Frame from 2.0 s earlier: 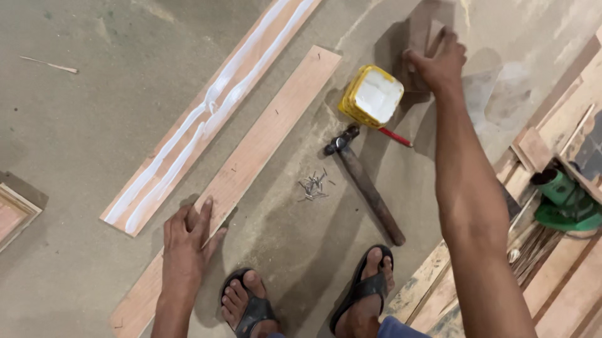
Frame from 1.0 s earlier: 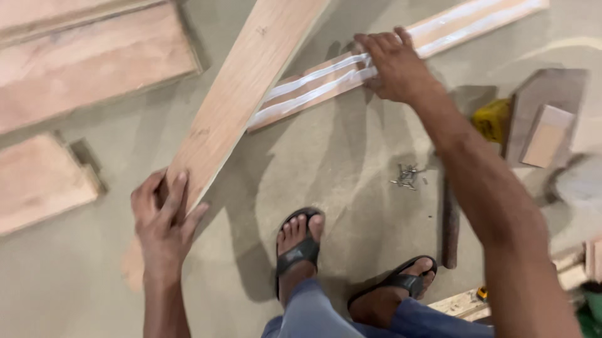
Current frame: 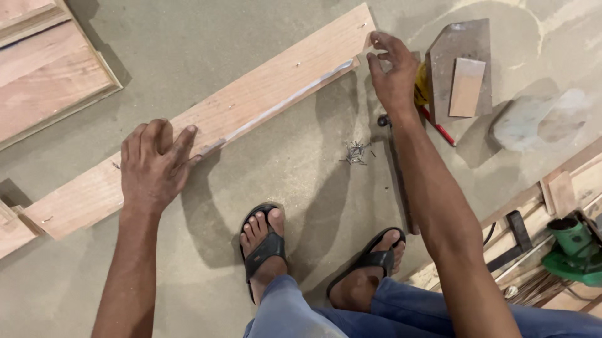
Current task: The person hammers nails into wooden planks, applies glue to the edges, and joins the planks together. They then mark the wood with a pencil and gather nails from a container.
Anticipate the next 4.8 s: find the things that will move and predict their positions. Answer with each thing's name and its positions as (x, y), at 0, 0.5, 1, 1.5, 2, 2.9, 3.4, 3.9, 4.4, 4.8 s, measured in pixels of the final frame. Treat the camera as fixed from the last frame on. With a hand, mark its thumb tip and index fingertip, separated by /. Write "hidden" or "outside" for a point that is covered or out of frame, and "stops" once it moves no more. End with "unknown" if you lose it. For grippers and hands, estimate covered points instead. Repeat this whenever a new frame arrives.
plywood strip with nails: (207, 122) (210, 130) (212, 132) (214, 130) (218, 128) (174, 176) (150, 193) (149, 195) (149, 195) (153, 191)
left hand: (197, 162)/(192, 134) (201, 164)/(198, 138) (202, 168)/(200, 141) (204, 169)/(201, 140) (206, 170)/(205, 140) (169, 220)/(149, 191) (269, 127)/(256, 111) (264, 123)/(255, 109) stops
right hand: (369, 53)/(376, 30) (356, 66)/(357, 51) (354, 71)/(356, 56) (357, 71)/(360, 59) (358, 70)/(362, 59) (292, 100)/(292, 90) (280, 113)/(278, 101) (278, 109)/(277, 100) (276, 111)/(273, 81) (352, 120)/(355, 105)

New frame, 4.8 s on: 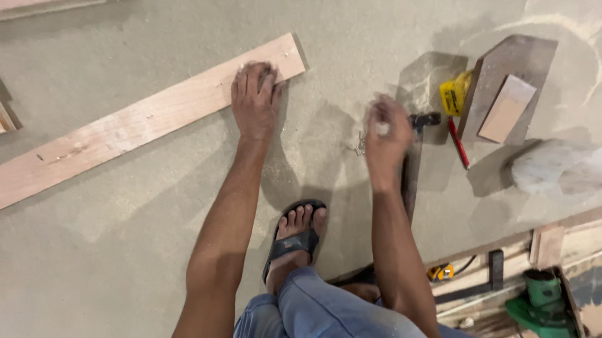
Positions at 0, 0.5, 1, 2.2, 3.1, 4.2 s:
plywood strip with nails: (141, 123) (146, 122) (146, 121) (148, 120) (151, 119) (181, 97)
ball-peen hammer: (413, 164) (401, 150) (339, 95) (398, 87) (341, 96) (396, 77)
left hand: (283, 85)/(274, 70) (284, 85)/(274, 69) (283, 84)/(275, 71) (283, 83)/(277, 67) (283, 83)/(275, 70) (274, 59)/(267, 40)
right hand: (371, 111)/(380, 95) (394, 158)/(404, 151) (338, 127)/(345, 110) (353, 138)/(361, 126) (330, 128)/(341, 117) (345, 82)/(366, 42)

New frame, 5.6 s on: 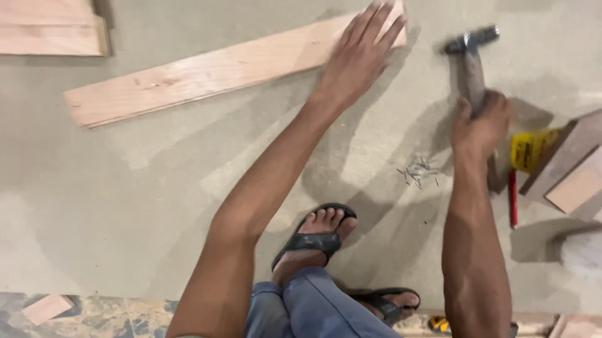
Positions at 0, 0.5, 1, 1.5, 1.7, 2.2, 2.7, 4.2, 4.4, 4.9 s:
plywood strip with nails: (240, 66) (251, 66) (292, 53) (290, 55) (289, 54) (287, 55) (282, 56) (291, 50) (268, 49) (241, 60)
ball-peen hammer: (475, 83) (459, 95) (415, 111) (358, 101) (358, 80) (360, 73) (374, 79) (350, 76) (350, 75) (257, 74)
left hand: (379, 64)/(389, 22) (266, 91)/(250, 42) (303, 72)/(305, 36) (315, 78)/(302, 55) (310, 77)/(300, 55) (312, 78)/(303, 56) (310, 77)/(302, 53) (285, 103)/(288, 70) (200, 99)/(160, 66) (161, 106)/(147, 79)
right hand: (465, 104)/(488, 95) (452, 114)/(458, 112) (414, 117)/(410, 114) (358, 136)/(368, 131) (356, 125)/(369, 115) (360, 126)/(372, 119) (361, 133)/(376, 123) (349, 111)/(361, 108) (346, 109)/(359, 107) (266, 103)/(275, 104)

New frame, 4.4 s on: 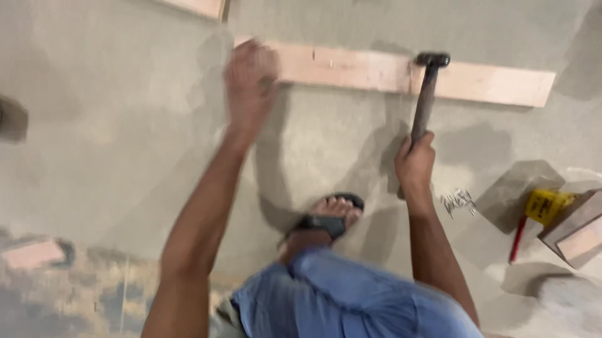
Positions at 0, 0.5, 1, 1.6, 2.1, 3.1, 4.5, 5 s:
plywood strip with nails: (395, 73) (369, 75) (365, 70) (360, 68) (364, 71) (376, 69) (387, 72) (386, 73)
ball-peen hammer: (423, 108) (369, 87) (306, 82) (279, 73) (290, 69) (283, 69) (366, 77) (401, 111)
left hand: (284, 88)/(265, 49) (244, 83)/(238, 54) (252, 78)/(246, 63) (247, 76)/(246, 69) (246, 76)/(249, 68) (284, 99)/(281, 60) (258, 68)/(250, 30) (250, 73)/(248, 34)
right hand: (408, 134)/(418, 136) (358, 112)/(364, 115) (310, 117)/(319, 113) (291, 114)/(301, 106) (298, 108)/(308, 98) (302, 101)/(314, 92) (359, 112)/(368, 109) (386, 140)/(391, 140)

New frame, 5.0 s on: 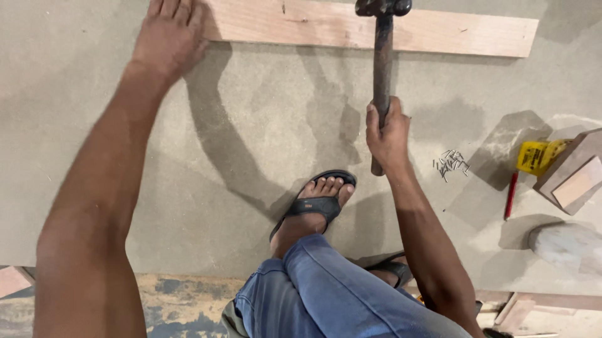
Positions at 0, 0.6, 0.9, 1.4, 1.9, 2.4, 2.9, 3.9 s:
plywood strip with nails: (362, 26) (371, 6) outside outside (360, 21) (361, 25) (365, 23) (371, 24)
plywood strip with glue lines: hidden (375, 17) outside outside hidden hidden hidden hidden
ball-peen hammer: (382, 70) (337, 49) (299, 4) outside (352, 13) (443, 59) (400, 60) (365, 48)
left hand: (210, 49)/(201, 1) (289, 14)/outside outside outside (290, 45)/(276, 8) (283, 74)/(284, 36) (276, 78)/(284, 35) (279, 74)/(281, 36)
right hand: (370, 105)/(375, 104) (335, 96)/(340, 94) (310, 63)/(321, 54) (275, 36)/(288, 25) (346, 68)/(355, 65) (383, 109)/(393, 99) (359, 105)/(365, 98) (358, 95)/(368, 90)

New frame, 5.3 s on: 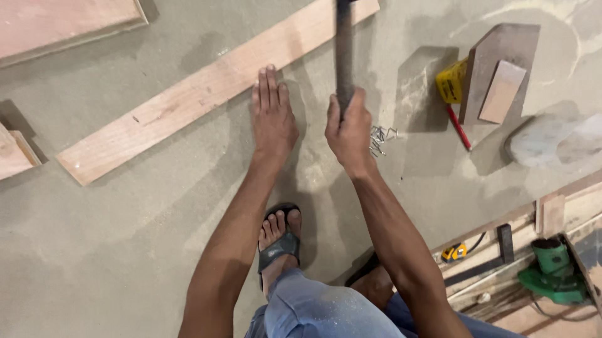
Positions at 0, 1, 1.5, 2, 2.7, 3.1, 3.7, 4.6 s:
plywood strip with nails: (221, 81) (225, 79) (227, 86) (238, 105) (228, 106) (238, 98) (235, 95) (237, 100)
ball-peen hammer: (344, 56) (420, 48) (420, 39) stops
left hand: (283, 111)/(279, 83) (220, 102)/(190, 79) (219, 113)/(181, 87) (208, 136)/(202, 121) (207, 137)/(200, 118) (206, 146)/(190, 123) (140, 185)/(99, 179) (95, 190)/(84, 186)
right hand: (336, 101)/(347, 95) (409, 58)/(424, 48) (305, 66)/(305, 16) (291, 97)/(290, 64) (346, 53)/(329, 33) (383, 40)/outside (266, 121)/(266, 83) (387, 16)/outside

